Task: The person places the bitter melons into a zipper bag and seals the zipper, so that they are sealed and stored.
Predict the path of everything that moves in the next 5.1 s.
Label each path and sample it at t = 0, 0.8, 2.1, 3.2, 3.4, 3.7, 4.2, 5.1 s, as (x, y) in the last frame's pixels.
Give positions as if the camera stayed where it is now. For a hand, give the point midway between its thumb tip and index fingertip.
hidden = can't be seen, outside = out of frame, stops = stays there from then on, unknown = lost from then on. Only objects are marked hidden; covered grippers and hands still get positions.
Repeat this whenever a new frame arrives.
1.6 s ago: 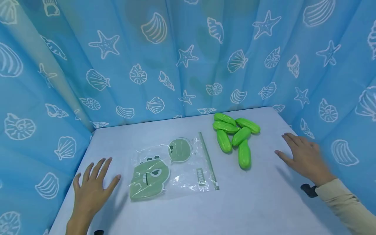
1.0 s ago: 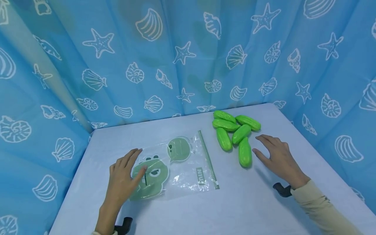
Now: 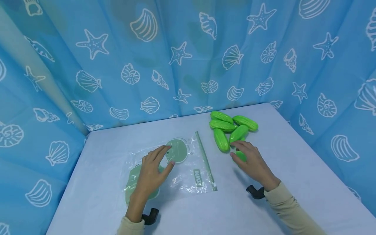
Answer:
clear zipper bag with green dinosaur print: (173, 171) (173, 171) (165, 168) (164, 170) (164, 169) (164, 169) (164, 169) (158, 168)
left hand: (176, 152) (192, 151) (196, 153) (201, 156) (202, 155) (202, 158) (203, 165) (192, 158)
right hand: (231, 148) (216, 152) (208, 154) (202, 161) stops

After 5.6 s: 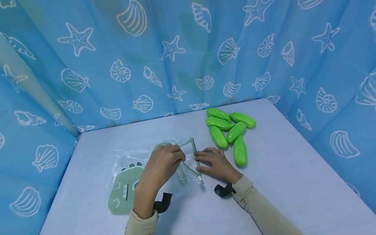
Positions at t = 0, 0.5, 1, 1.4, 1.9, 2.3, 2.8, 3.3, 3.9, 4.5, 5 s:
green bitter melon: (240, 152) (240, 152) (240, 152) (240, 153) (243, 148) (227, 139) (207, 137) (188, 141) (185, 148) (187, 156) (187, 156)
right hand: (199, 162) (205, 152) (241, 136) (243, 143) (245, 136) (233, 132) (216, 131) (196, 136) (188, 147) (196, 137) (217, 131)

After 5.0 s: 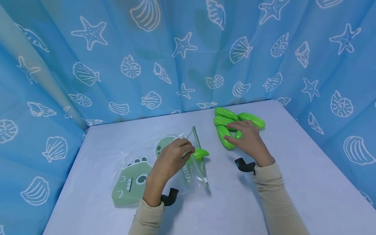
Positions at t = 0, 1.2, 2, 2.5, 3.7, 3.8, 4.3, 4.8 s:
green bitter melon: (224, 137) (224, 137) (220, 134) (217, 131) (196, 142) (195, 143) stops
right hand: (226, 131) (232, 140) (226, 137) (226, 134) (203, 142) (201, 143) (196, 145) (207, 137)

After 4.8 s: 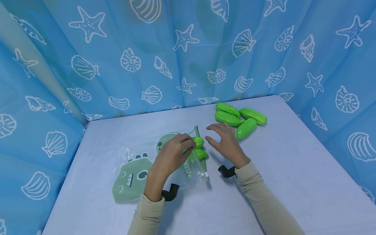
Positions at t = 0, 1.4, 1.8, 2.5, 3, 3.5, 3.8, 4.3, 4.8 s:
green bitter melon: (246, 129) (249, 126) (249, 125) (249, 126) (253, 125) (249, 119) (242, 122) (228, 127) (223, 133)
right hand: (209, 133) (250, 128) (251, 128) (254, 129) (259, 125) (255, 120) (248, 122) (237, 127) (232, 131)

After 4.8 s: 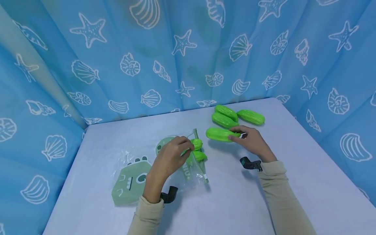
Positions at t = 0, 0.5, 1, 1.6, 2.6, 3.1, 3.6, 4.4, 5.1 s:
green bitter melon: (222, 134) (217, 140) (215, 144) (209, 148) (203, 153) (201, 154) (200, 153) hidden hidden
right hand: (230, 133) (227, 137) (226, 141) (218, 144) (210, 148) (203, 151) (199, 151) (197, 151) (207, 131)

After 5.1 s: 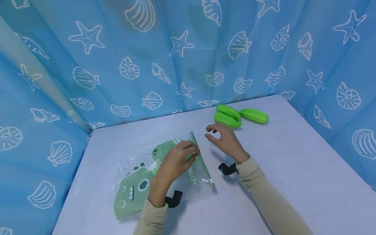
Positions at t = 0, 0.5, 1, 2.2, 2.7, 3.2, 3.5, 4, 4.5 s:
green bitter melon: (227, 120) (227, 120) (226, 120) (220, 123) (213, 135) (209, 147) (208, 153) (206, 156) (203, 158)
right hand: (208, 132) (234, 117) (236, 124) (235, 126) (229, 133) (226, 141) (222, 145) (218, 149) (214, 151)

